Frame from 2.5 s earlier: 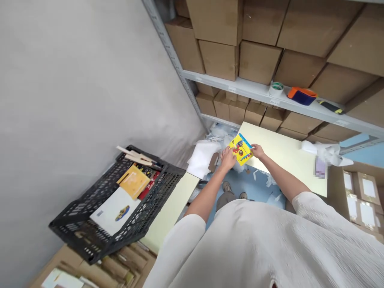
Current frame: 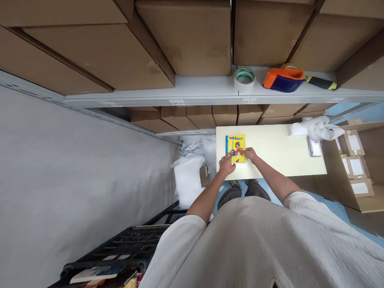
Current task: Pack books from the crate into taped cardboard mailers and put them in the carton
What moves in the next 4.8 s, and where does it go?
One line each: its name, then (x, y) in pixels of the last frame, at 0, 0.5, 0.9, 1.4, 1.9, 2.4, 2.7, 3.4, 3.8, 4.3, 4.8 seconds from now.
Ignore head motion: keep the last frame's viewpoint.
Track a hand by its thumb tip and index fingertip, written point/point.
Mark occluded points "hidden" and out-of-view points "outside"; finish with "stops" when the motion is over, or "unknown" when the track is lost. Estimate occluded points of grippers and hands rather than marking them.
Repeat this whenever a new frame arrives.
yellow book with blue spine: (236, 149) (246, 145) (235, 146) (236, 148) (237, 148) (234, 145) (230, 146) (227, 140) stops
right hand: (240, 151)/(244, 150) (249, 146)/(250, 145) (241, 149)/(237, 154) (243, 156)/(244, 152) (243, 154)/(245, 154) (237, 152)/(237, 152) (238, 163)/(236, 157) (236, 165)/(233, 153) (236, 164)/(233, 152) (279, 140)/(278, 133) (315, 88)/(316, 83)

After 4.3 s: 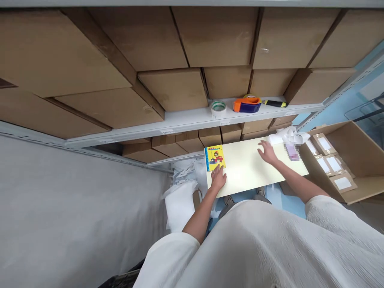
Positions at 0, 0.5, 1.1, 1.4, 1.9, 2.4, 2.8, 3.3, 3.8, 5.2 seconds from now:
black and yellow utility knife: (274, 103) (272, 101) (285, 137) (288, 159) (289, 159) (290, 163) (290, 163) (290, 163) (290, 163) hidden
orange and blue tape dispenser: (247, 105) (247, 105) (247, 105) (247, 105) (247, 105) (247, 105) (248, 104) (270, 139) (280, 159) (282, 172)
left hand: (224, 174)/(223, 166) (253, 162)/(251, 155) (265, 164)/(264, 159) (266, 166)/(265, 162) (262, 168)/(262, 164) (253, 167)/(253, 162) (245, 170)/(245, 165) (254, 169)/(256, 165) (254, 176)/(254, 171) (213, 223)/(209, 215)
right hand: (258, 149)/(256, 144) (273, 106)/(273, 103) (286, 142)/(287, 139) (289, 164)/(288, 162) (287, 160)/(286, 159) (257, 111)/(255, 102) (250, 109)/(250, 103) (270, 147)/(272, 145) (277, 165)/(278, 163) (214, 196)/(211, 193)

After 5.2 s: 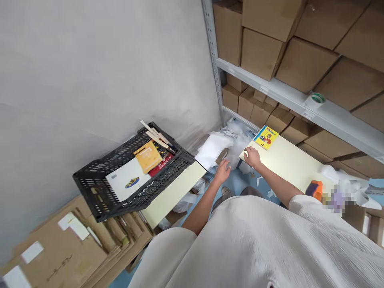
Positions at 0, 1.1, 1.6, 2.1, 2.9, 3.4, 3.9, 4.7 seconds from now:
thin white foam sheet: (212, 150) (212, 150) (210, 149) (209, 149) (210, 148) hidden hidden (208, 140)
left hand: (230, 167)/(231, 161) (220, 146)/(219, 144) (221, 150)/(221, 148) (221, 149)/(220, 147) (221, 149)/(220, 148) (220, 149)/(220, 147) (219, 146)/(219, 143) (218, 139)/(219, 136)
right hand: (246, 153)/(245, 151) (228, 137)/(227, 138) unknown

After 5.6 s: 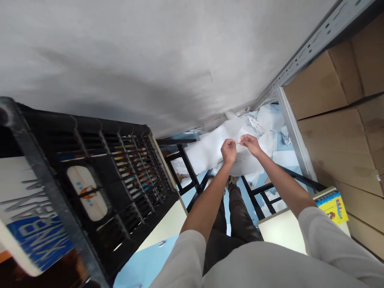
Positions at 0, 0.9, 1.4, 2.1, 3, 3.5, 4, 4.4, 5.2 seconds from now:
yellow book with blue spine: (332, 209) (332, 209) (332, 209) (332, 209) (332, 209) (320, 213) (318, 211) (339, 219) (305, 265)
thin white foam sheet: (225, 142) (233, 143) (271, 172) (269, 205) (262, 200) stops
left hand: (233, 141)/(234, 142) (246, 161)/(249, 160) (271, 226)/(279, 225) (279, 257)/(283, 241) (286, 235)/(296, 220) (281, 229)/(299, 218) (281, 228)/(296, 216) (283, 230)/(298, 218) (287, 247)/(296, 232)
right hand: (240, 137)/(241, 139) (253, 142)/(255, 144) (316, 231)/(314, 231) outside (308, 252)/(307, 241) (314, 224)/(312, 219) (313, 211)/(310, 214) (339, 227)/(331, 220) (304, 270)/(298, 265)

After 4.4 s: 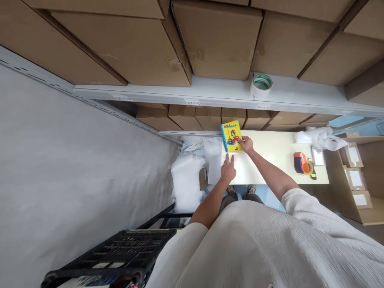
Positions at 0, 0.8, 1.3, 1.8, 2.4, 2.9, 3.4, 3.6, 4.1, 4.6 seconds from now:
yellow book with blue spine: (232, 137) (254, 166) (254, 166) (254, 167) (255, 167) (253, 167) (253, 167) (253, 167) (252, 166) (256, 164)
left hand: (234, 169)/(233, 156) (243, 172)/(241, 161) (251, 177)/(245, 165) (249, 178)/(244, 167) (264, 180)/(265, 169) (260, 180)/(262, 168) (252, 173)/(252, 163) (254, 174)/(257, 165) (254, 172)/(255, 169) (258, 174)/(260, 167)
right hand: (237, 138)/(238, 139) (258, 168)/(258, 169) (262, 172)/(259, 167) (263, 173)/(263, 166) (271, 170)/(274, 168) (273, 169)/(276, 171) (256, 172)/(255, 172) (256, 176)/(252, 175) (261, 170)/(259, 167) (263, 168)/(264, 167)

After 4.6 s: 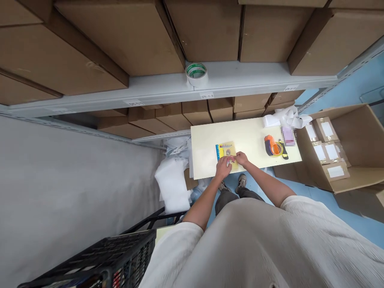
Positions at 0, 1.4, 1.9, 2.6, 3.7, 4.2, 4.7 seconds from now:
black and yellow utility knife: (284, 150) (284, 150) (284, 150) (282, 148) (290, 143) (244, 146) (212, 153)
thin white foam sheet: (216, 160) (212, 157) (213, 156) (220, 153) stops
left hand: (229, 165)/(231, 157) (216, 161)/(214, 155) (220, 163)/(218, 154) (237, 158)/(235, 151) (249, 161)/(249, 156) (226, 165)/(227, 159) (198, 170)/(200, 163)
right hand: (234, 158)/(236, 157) (231, 159)/(232, 156) (232, 158)/(235, 155) (279, 155)/(276, 152) (289, 151)/(291, 145) (246, 152)/(246, 151) (213, 155)/(215, 157)

